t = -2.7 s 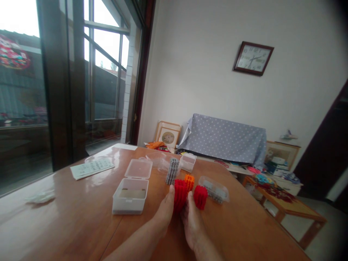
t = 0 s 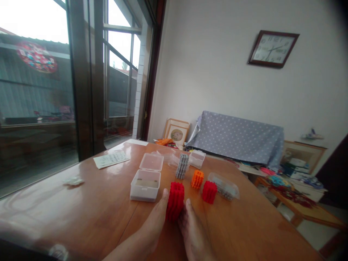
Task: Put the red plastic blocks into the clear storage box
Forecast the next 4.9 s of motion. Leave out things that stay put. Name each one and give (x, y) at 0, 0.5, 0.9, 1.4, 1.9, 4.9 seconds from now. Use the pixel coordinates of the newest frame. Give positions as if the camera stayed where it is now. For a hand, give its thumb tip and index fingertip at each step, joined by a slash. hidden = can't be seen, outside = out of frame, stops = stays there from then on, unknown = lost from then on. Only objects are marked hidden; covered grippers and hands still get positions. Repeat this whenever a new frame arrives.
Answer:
tall stack of red plastic blocks: (176, 200) (179, 196) (184, 183) stops
left hand: (169, 191)/(178, 191) (173, 186)/(182, 188) (179, 173)/(187, 176) (180, 171)/(188, 174) unknown
right hand: (189, 200)/(178, 197) (191, 195)/(181, 192) (193, 179)/(183, 178) (194, 176)/(185, 175) (194, 179)/(188, 178) (199, 181)/(195, 179)

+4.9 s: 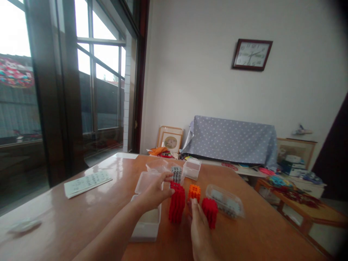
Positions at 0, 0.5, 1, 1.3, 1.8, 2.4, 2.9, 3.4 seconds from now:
flat red plastic block: (176, 186) (151, 200) (153, 214) (154, 215) (154, 214) (152, 215) (156, 212) (157, 215)
left hand: (174, 191)/(173, 175) (148, 204)/(150, 195) (144, 217)/(150, 213) (146, 220)/(150, 216) (149, 211)/(152, 214) (150, 209)/(150, 217) (147, 225)/(147, 231) (153, 231)/(151, 239)

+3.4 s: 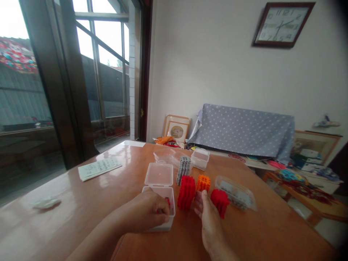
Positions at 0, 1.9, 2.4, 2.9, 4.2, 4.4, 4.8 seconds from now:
flat red plastic block: hidden (188, 177) (163, 192) (164, 205) stops
left hand: (163, 219)/(161, 226) (186, 187)/(189, 173) (157, 201)/(161, 193) (156, 213)/(161, 205) (161, 199)/(157, 206) (161, 199)/(156, 210) (164, 205)/(157, 217)

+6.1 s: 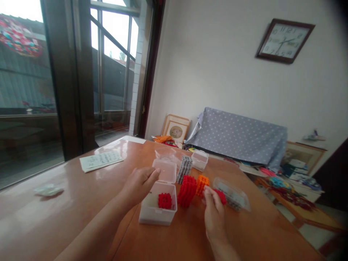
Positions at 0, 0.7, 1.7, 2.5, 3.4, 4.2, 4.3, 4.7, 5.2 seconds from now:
flat red plastic block: hidden (189, 179) (184, 180) (158, 189) (152, 198) stops
right hand: (208, 191)/(205, 187) (194, 185)/(196, 170) (183, 186)/(186, 171) (156, 199)/(156, 184) (156, 206)/(154, 200) (160, 194)/(154, 194) (163, 188)/(156, 187) (195, 179)/(195, 173) (194, 187)/(195, 174)

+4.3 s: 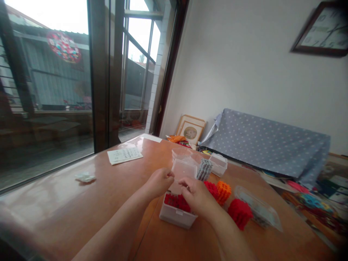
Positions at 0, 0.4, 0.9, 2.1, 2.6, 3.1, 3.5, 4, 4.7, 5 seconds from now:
flat red plastic block: hidden (210, 185) (211, 186) (194, 190) (175, 195) (174, 197) stops
right hand: (184, 189)/(177, 187) (219, 184)/(217, 178) (216, 192)/(216, 179) (197, 197)/(196, 182) (177, 200)/(176, 195) (175, 205)/(174, 200) (181, 191)/(180, 190) (183, 191)/(179, 194) (175, 190)/(174, 196) (195, 182)/(192, 183)

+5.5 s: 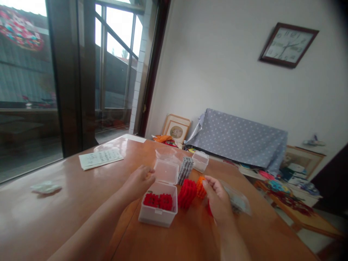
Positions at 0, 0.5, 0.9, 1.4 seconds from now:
left hand: (153, 176)/(154, 173) (165, 175)/(167, 171) (187, 187)/(192, 177) (192, 191)/(196, 177)
right hand: (205, 182)/(204, 179) (216, 187)/(209, 190) (220, 187)/(214, 189) (219, 187)/(213, 188)

